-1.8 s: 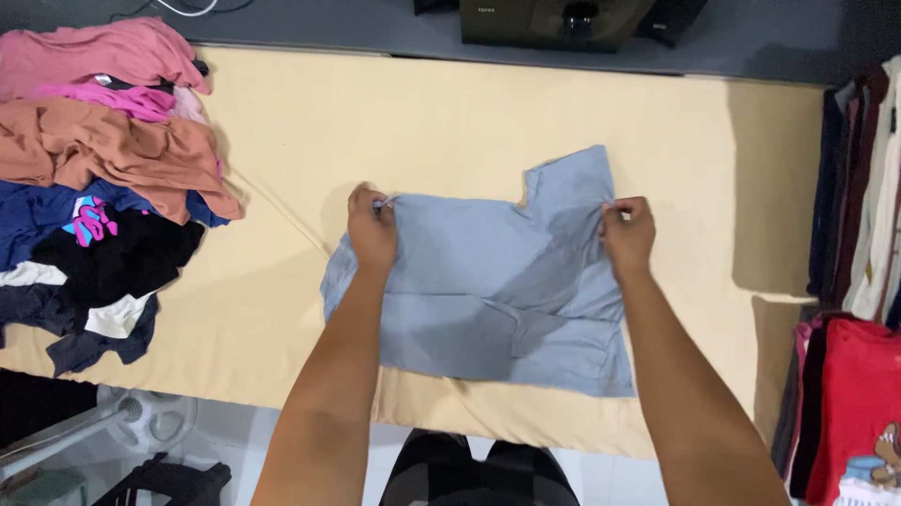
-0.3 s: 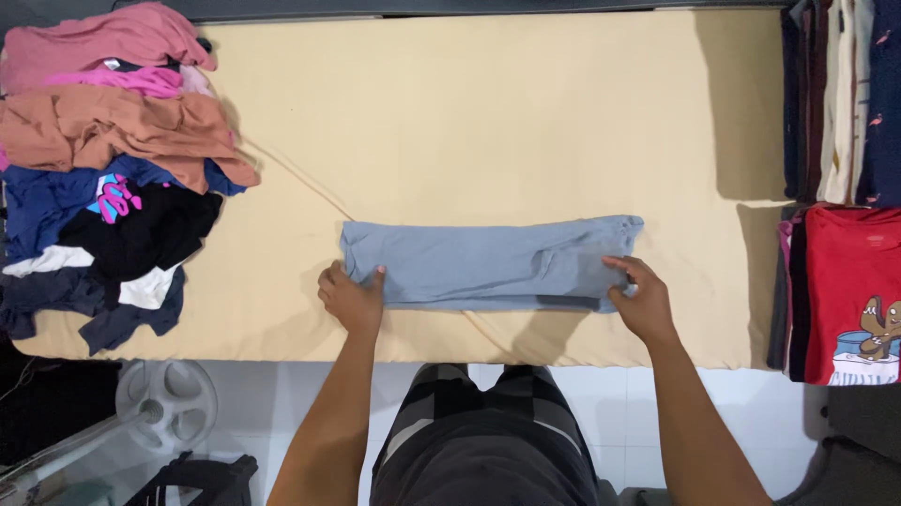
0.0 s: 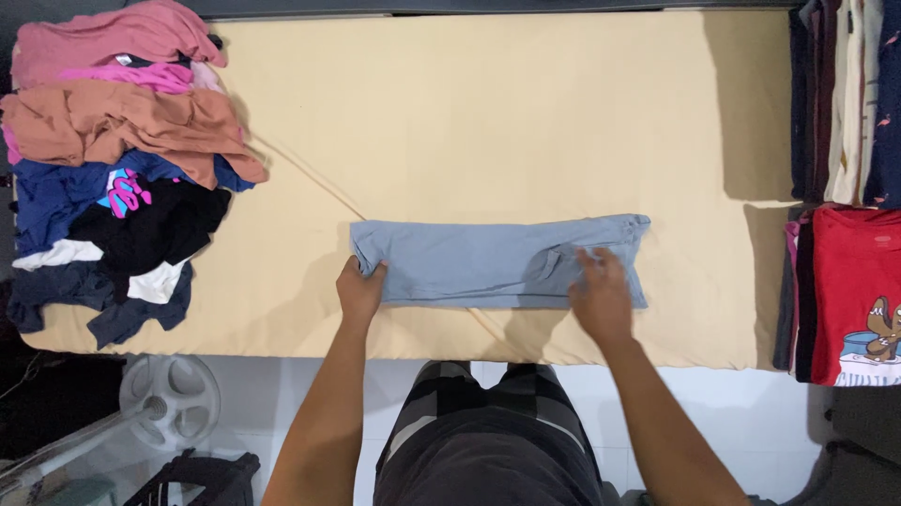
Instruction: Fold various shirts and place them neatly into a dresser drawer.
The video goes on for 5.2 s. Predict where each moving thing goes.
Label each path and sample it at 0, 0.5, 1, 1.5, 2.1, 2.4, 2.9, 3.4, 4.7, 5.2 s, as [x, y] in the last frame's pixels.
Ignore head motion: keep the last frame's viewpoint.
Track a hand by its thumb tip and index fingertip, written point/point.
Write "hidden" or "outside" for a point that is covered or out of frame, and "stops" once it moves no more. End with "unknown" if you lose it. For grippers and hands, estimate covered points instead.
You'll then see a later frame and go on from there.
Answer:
light blue T-shirt: [496, 263] [540, 243] [569, 230] [567, 230] [654, 224] [706, 284] [794, 288] [746, 253] [861, 247] [857, 217]
left hand: [386, 263]/[368, 270] [498, 252]/[471, 203] [594, 249]/[576, 216] [535, 251]/[506, 237] [701, 316]/[698, 278] [649, 301]/[707, 328] [829, 221]/[836, 228] [792, 214]/[771, 205] outside outside
right hand: [574, 284]/[583, 251] [604, 253]/[597, 237] [639, 237]/[636, 210] [662, 261]/[687, 211] [743, 247]/[697, 239] [830, 340]/[785, 300] outside [825, 333]/[806, 334] [862, 327]/[850, 323] outside

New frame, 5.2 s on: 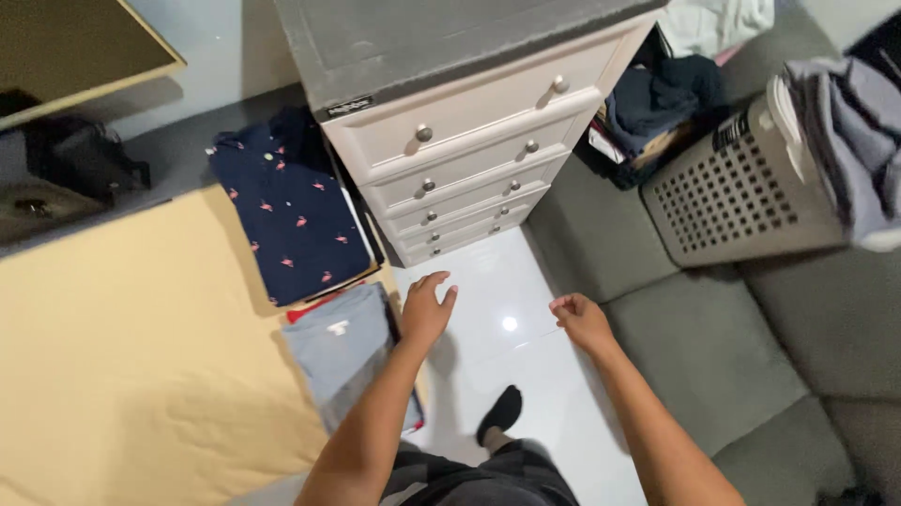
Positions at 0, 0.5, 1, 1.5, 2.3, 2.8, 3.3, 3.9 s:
white dresser drawer with two knobs: [472, 201] [472, 201] [459, 196] [468, 211] [500, 243] stops
left hand: [455, 289]/[447, 274] [458, 265]/[441, 249] [438, 230]/[418, 214] [438, 254]/[424, 244] [477, 278]/[459, 271] [351, 303]/[343, 294] [342, 309]/[344, 298] [343, 293]/[345, 279]
right hand: [556, 307]/[553, 306] [529, 240]/[543, 226] [496, 205]/[499, 179] [504, 225]/[507, 208] [509, 279]/[519, 254] [376, 250]/[373, 264] [353, 249]/[356, 256] [336, 250]/[332, 250]

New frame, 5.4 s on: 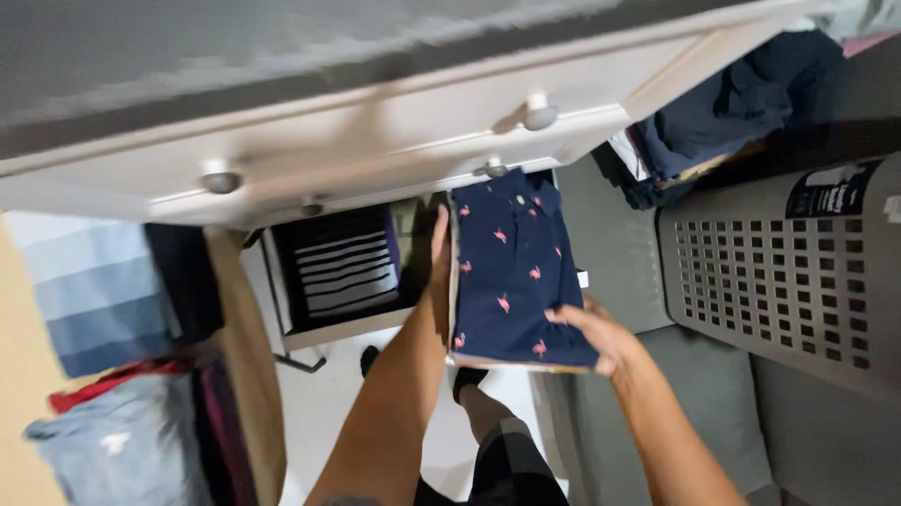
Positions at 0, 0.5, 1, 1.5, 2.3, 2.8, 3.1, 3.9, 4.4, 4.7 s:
stack of shirts topped by a navy flamingo polo: [514, 274] [492, 226] [516, 202] [510, 213] [521, 235] stops
stack of shirts topped by a blue striped T-shirt: [99, 288] [99, 288] [99, 288] [99, 288] [99, 288] [69, 237] [83, 233] outside [113, 447] [434, 410]
left hand: [443, 204]/[492, 198] [448, 163]/[465, 163] [487, 180]/[463, 166] [490, 253]/[506, 187] [142, 357]/[137, 335] [197, 378]/[184, 366] [190, 379]/[183, 364] [181, 372]/[180, 357] [182, 334]/[235, 298] [324, 294]/[378, 276]
right hand: [549, 316]/[548, 300] [522, 230]/[539, 193] [489, 246]/[509, 184] [495, 262]/[521, 206] [208, 289]/[265, 264] [201, 294]/[241, 279] [211, 292]/[288, 257] [179, 271]/[197, 267] [333, 418]/[329, 396] [550, 443]/[535, 419]

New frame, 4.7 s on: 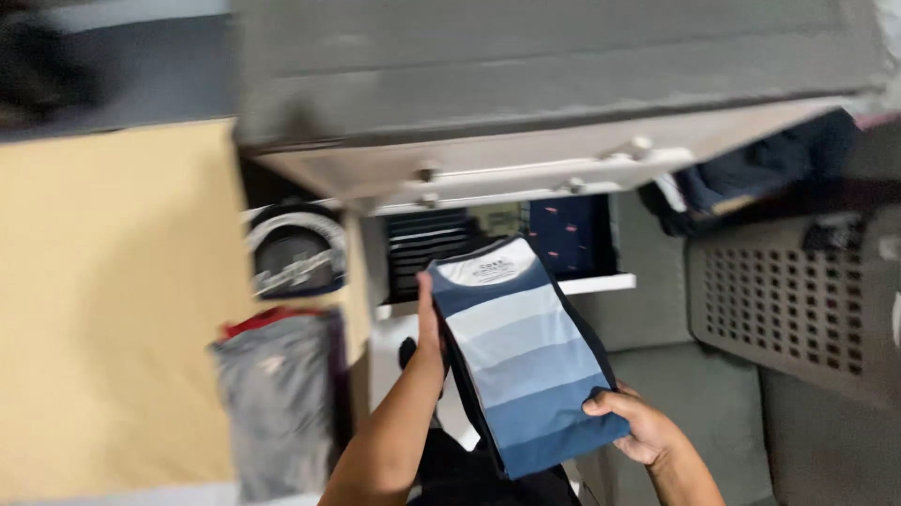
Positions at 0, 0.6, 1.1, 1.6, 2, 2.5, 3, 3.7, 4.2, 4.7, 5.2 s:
stack of shirts topped by a blue striped T-shirt: [521, 356] [551, 256] [543, 229] [550, 230] [559, 232] [555, 226] [554, 227] [579, 233] stops
stack of shirts topped by a black Coco Loco T-shirt: [296, 236] [296, 236] [296, 236] [296, 236] [296, 236] [296, 236] [296, 236] [319, 210] [280, 213] [440, 324] [526, 244]
left hand: [412, 275]/[448, 266] [501, 195]/[514, 196] [499, 178]/[499, 177] [554, 258]/[511, 222] [547, 268]/[536, 236] [534, 268]/[525, 240] [516, 289]/[510, 267] [328, 329]/[327, 315] [360, 348]/[378, 331] [347, 277]/[390, 253] [460, 196]/[466, 196]
right hand: [594, 401]/[577, 387] [585, 290]/[580, 285] [581, 230]/[579, 200] [568, 239]/[581, 216] [535, 213]/[549, 188] [518, 208]/[554, 174] [513, 265]/[558, 225] [367, 262]/[393, 254] [347, 238]/[349, 234] [523, 361]/[521, 363] [540, 302]/[542, 286]

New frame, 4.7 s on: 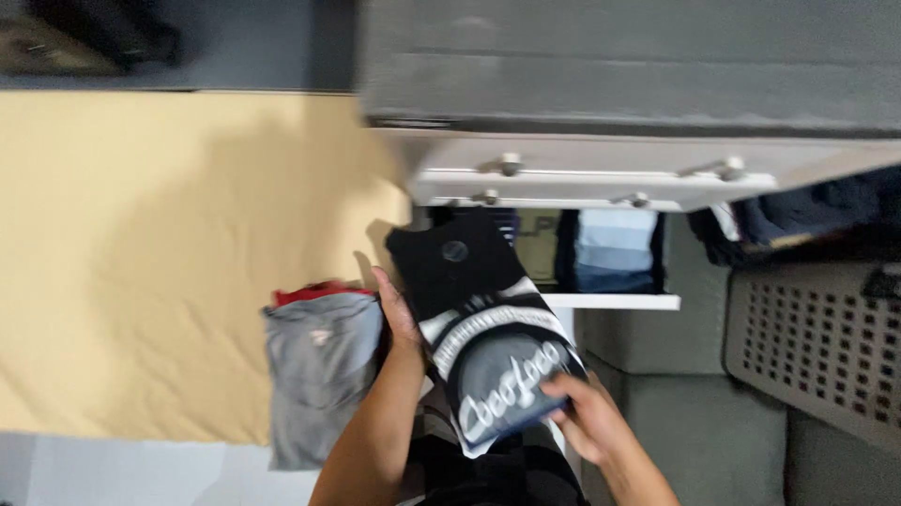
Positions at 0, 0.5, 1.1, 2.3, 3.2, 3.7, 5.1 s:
light blue T-shirt: [321, 372] [321, 372] [321, 372] [321, 372] [358, 367] [359, 373] [427, 348]
stack of shirts topped by a red gingerbread T-shirt: [321, 294] [321, 294] [321, 294] [321, 294] [374, 358] [373, 368] [428, 352]
stack of shirts topped by a black Coco Loco T-shirt: [481, 326] [552, 261] [549, 236] hidden hidden hidden hidden
white dresser drawer with two knobs: [563, 301] [563, 301] [563, 301] [523, 219] [536, 215] stops
left hand: [375, 267]/[419, 248] [492, 200]/[497, 200] [525, 206]/[512, 191] [464, 220]/[454, 204] [331, 384]/[319, 375] [363, 394]/[355, 385] [423, 320]/[461, 310]
right hand: [547, 377]/[544, 379] [566, 317]/[569, 302] [556, 252]/[557, 218] [597, 223]/[588, 216] [392, 380]/[414, 362] [388, 394]/[415, 389] [605, 250]/[633, 228]

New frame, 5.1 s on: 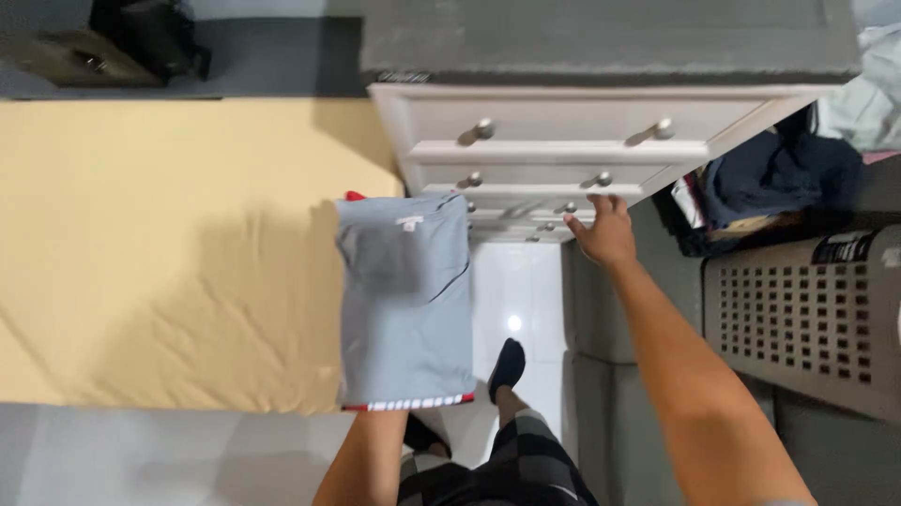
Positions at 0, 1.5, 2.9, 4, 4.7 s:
light blue T-shirt: [405, 302] [496, 283] [511, 219] hidden hidden
stack of shirts topped by a red gingerbread T-shirt: [408, 312] [489, 298] [501, 264] hidden hidden
white dresser drawer with two knobs: [538, 179] [538, 179] [538, 179] [508, 181] [467, 266]
left hand: [404, 289]/[440, 281] [467, 267]/[488, 256] [477, 201]/[466, 198] [434, 178]/[419, 168] [207, 416]/[217, 392]
right hand: [567, 218]/[592, 198] [550, 265]/[541, 254] [501, 246]/[517, 201] [561, 191]/[570, 174] [333, 315]/[326, 324]

